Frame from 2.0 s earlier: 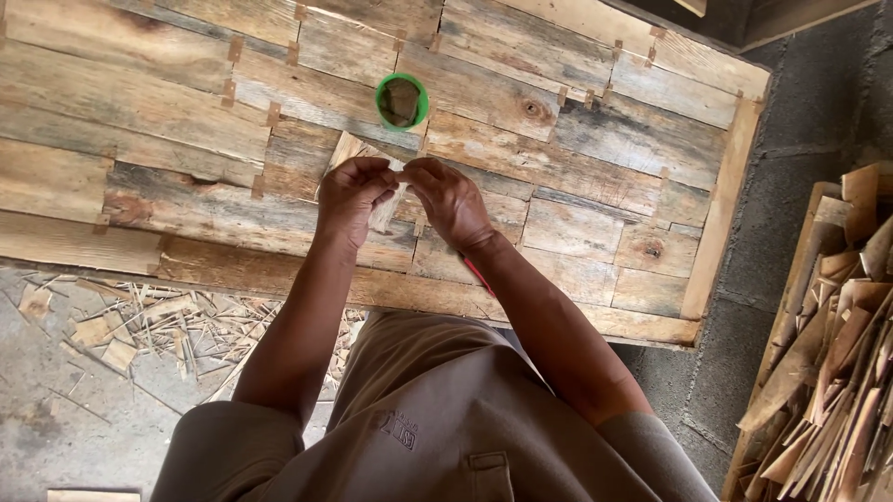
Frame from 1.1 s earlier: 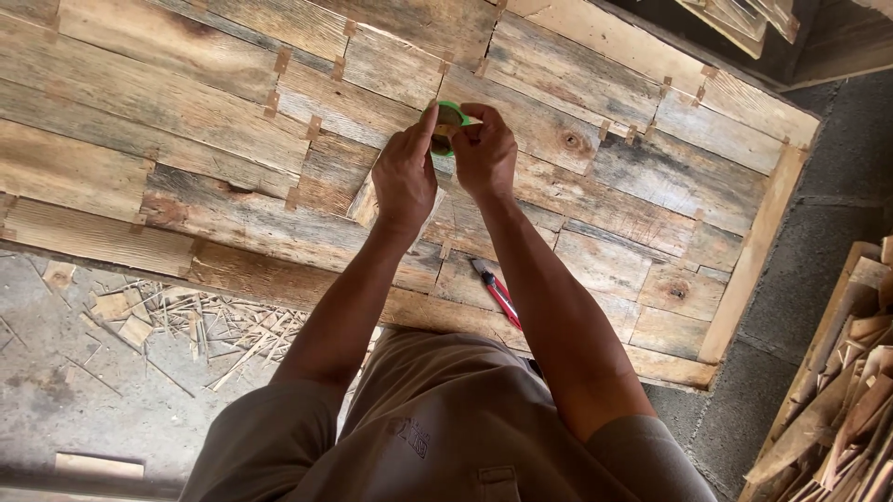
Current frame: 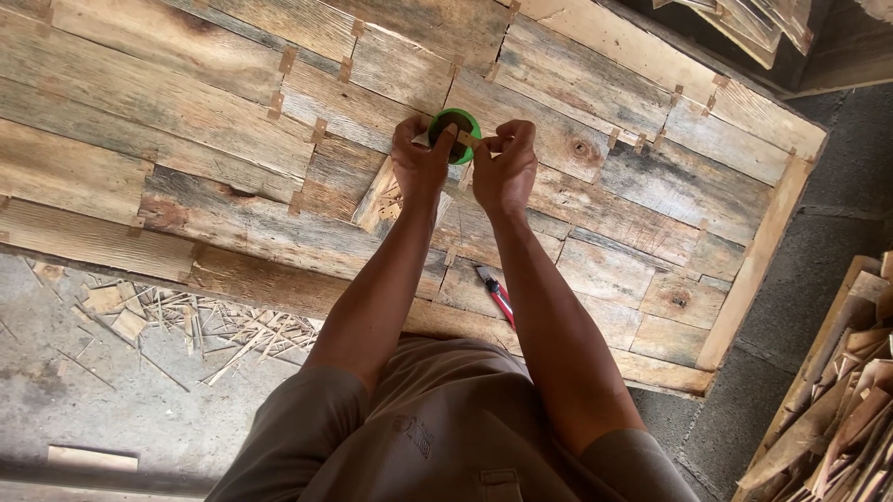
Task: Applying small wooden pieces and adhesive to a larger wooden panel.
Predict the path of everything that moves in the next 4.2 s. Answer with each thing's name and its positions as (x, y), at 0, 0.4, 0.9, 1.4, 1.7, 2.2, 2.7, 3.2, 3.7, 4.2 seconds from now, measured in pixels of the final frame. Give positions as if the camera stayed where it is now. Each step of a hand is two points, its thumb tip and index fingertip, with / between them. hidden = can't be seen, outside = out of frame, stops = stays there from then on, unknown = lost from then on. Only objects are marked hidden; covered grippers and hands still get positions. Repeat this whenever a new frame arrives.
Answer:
small brown tape strip: (465, 138) (470, 138) (459, 132) (454, 133) (452, 139) (513, 200) (650, 306) (730, 328) (719, 320) (717, 318)
left hand: (451, 126)/(428, 121) (457, 128)/(441, 103) (447, 130)/(430, 103) (447, 130)/(436, 104) (438, 135)/(426, 115) (506, 206)/(483, 186) (603, 317)/(598, 300) (646, 357)/(662, 328) (664, 344)/(684, 309) (673, 338)/(692, 302)
right hand: (480, 141)/(507, 129) (476, 135)/(499, 123) (493, 145)/(506, 119) (469, 183)/(461, 126) (464, 184)/(473, 129) (525, 202)/(520, 201) (656, 307)/(659, 308) (733, 327)/(733, 324) (737, 324)/(728, 320) (726, 324)/(723, 305)

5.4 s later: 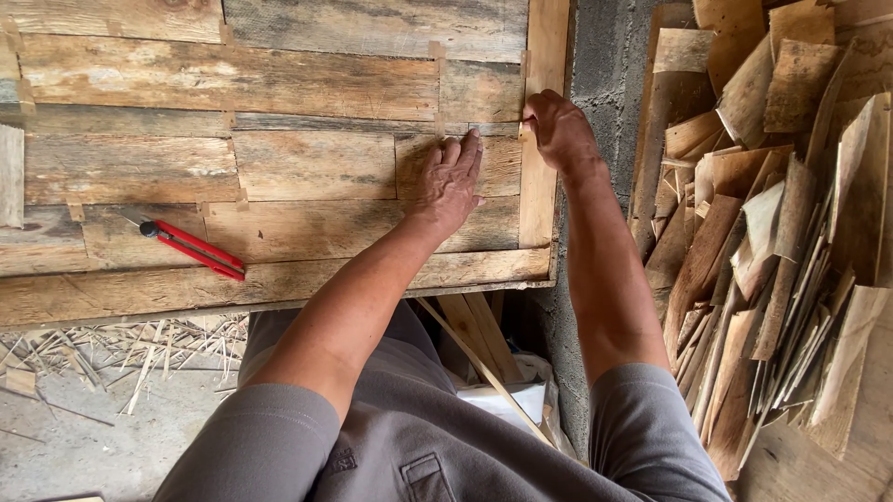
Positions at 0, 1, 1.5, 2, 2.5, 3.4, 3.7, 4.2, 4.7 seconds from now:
right hand: (529, 121)/(526, 118) (520, 125)/(529, 105) (525, 124)/(536, 106) (521, 112)/(532, 99) (520, 109)/(539, 100) (525, 115)/(545, 85) (518, 126)/(543, 84) (532, 110)/(549, 103) (561, 45)/(535, 62)

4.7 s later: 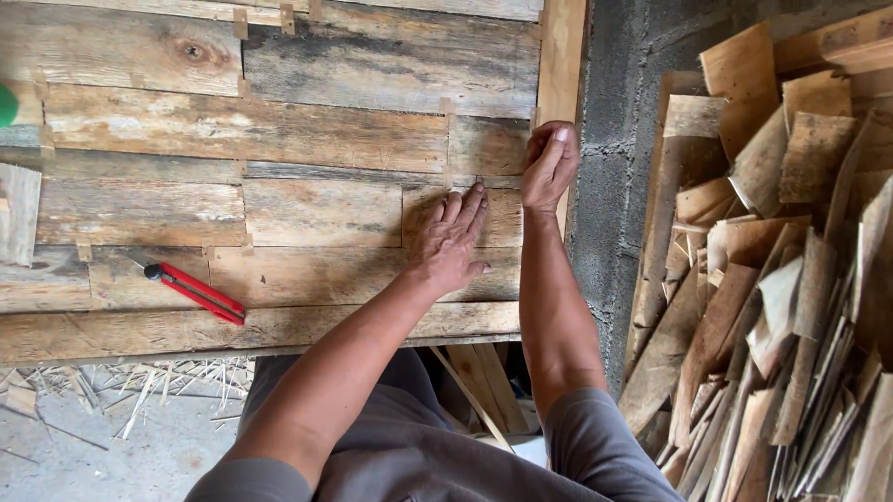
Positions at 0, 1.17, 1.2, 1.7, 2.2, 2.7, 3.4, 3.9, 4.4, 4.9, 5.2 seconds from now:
left hand: (486, 271)/(480, 197) (189, 357)/(216, 369) (176, 358)/(211, 370) (163, 347)/(187, 337) (178, 373)/(197, 379) (88, 388)/(104, 383) outside outside outside outside outside
right hand: (566, 126)/(539, 137) (580, 225)/(584, 213) (577, 229)/(581, 218) (561, 238)/(559, 240) (92, 255)/(80, 232) outside outside outside outside outside outside

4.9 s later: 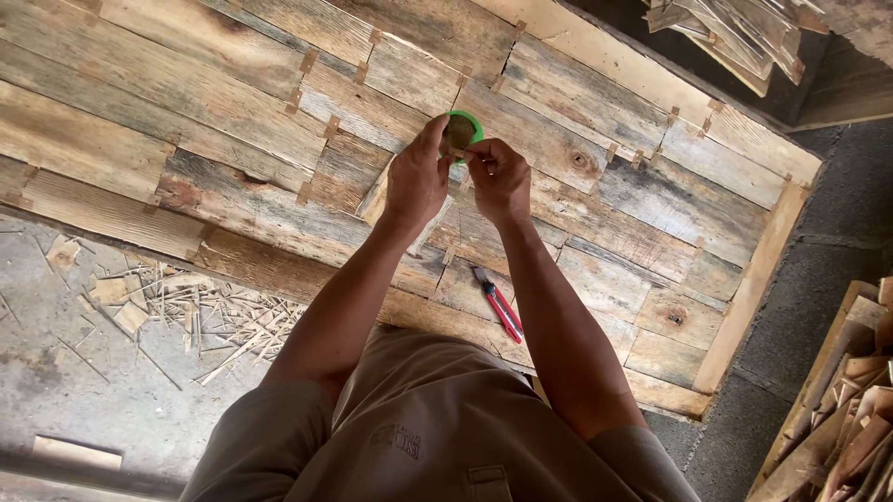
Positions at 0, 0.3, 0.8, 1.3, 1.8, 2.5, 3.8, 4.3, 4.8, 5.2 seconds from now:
small brown tape strip: (460, 153) (462, 140) (469, 143) (471, 140) (465, 141) (453, 141) (710, 351) (695, 314) stops
left hand: (450, 157)/(445, 117) (438, 136)/(425, 123) (464, 132)/(429, 130) (452, 127)/(434, 113) (452, 135)/(439, 110) (447, 140)/(434, 121) (618, 377)/(625, 359) (660, 349)/(663, 341) (673, 340)/(688, 326) (664, 338)/(678, 321)
right hand: (468, 154)/(469, 152) (472, 143)/(474, 138) (473, 144)/(491, 130) (479, 140)/(499, 129) (491, 149)/(494, 132) (465, 185)/(469, 136) (717, 351)/(708, 350) (704, 308)/(701, 306) stops

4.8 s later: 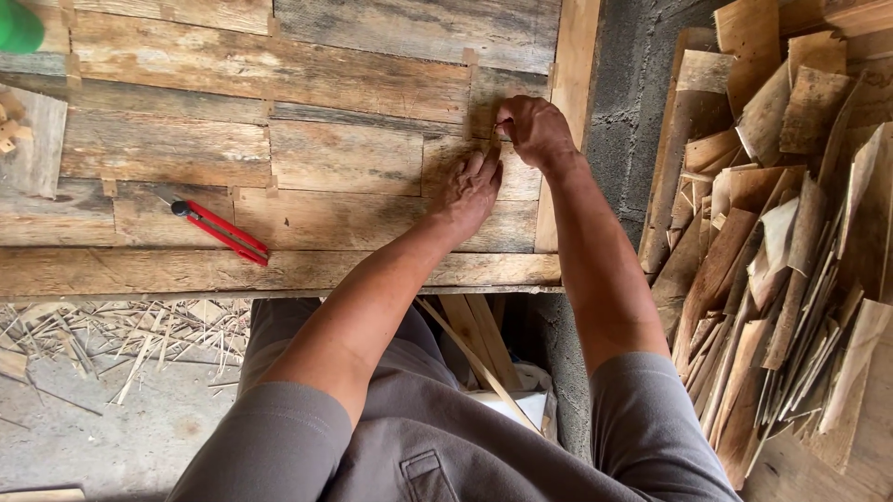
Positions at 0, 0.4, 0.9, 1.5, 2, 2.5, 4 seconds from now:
left hand: (482, 188)/(496, 162) (478, 189)/(493, 161) (477, 209)/(474, 186) (481, 217)/(485, 161) (466, 199)/(486, 149) (465, 220)/(465, 166) (173, 323)/(190, 322)
right hand: (502, 124)/(500, 123) (499, 123)/(497, 123) (495, 118)/(509, 114) (487, 120)/(510, 110) (480, 123)/(499, 108) (505, 81)/(508, 90) (153, 190)/(141, 161)

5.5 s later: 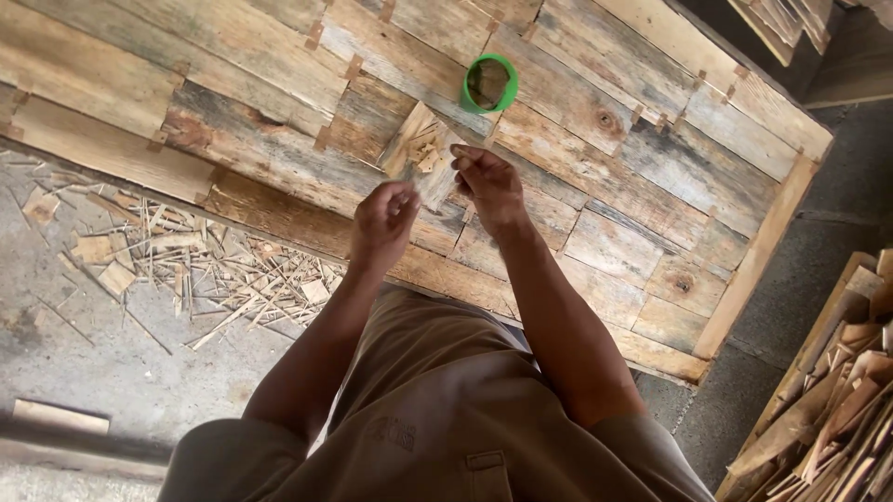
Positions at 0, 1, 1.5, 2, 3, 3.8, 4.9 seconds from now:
small brown tape strip: (451, 158) (485, 124) (497, 94) (497, 97) (496, 93) (507, 114) (668, 294)
left hand: (417, 199)/(413, 194) (479, 117)/(474, 119) (492, 83)/(456, 79) (493, 82)/(457, 81) (484, 85)/(471, 49) (497, 108)/(479, 88) (608, 320)/(622, 289)
right hand: (460, 160)/(453, 152) (492, 125)/(505, 110) (503, 95)/(529, 83) (505, 98)/(536, 84) (522, 112)/(523, 82) (517, 125)/(526, 120) (678, 294)/(670, 297)

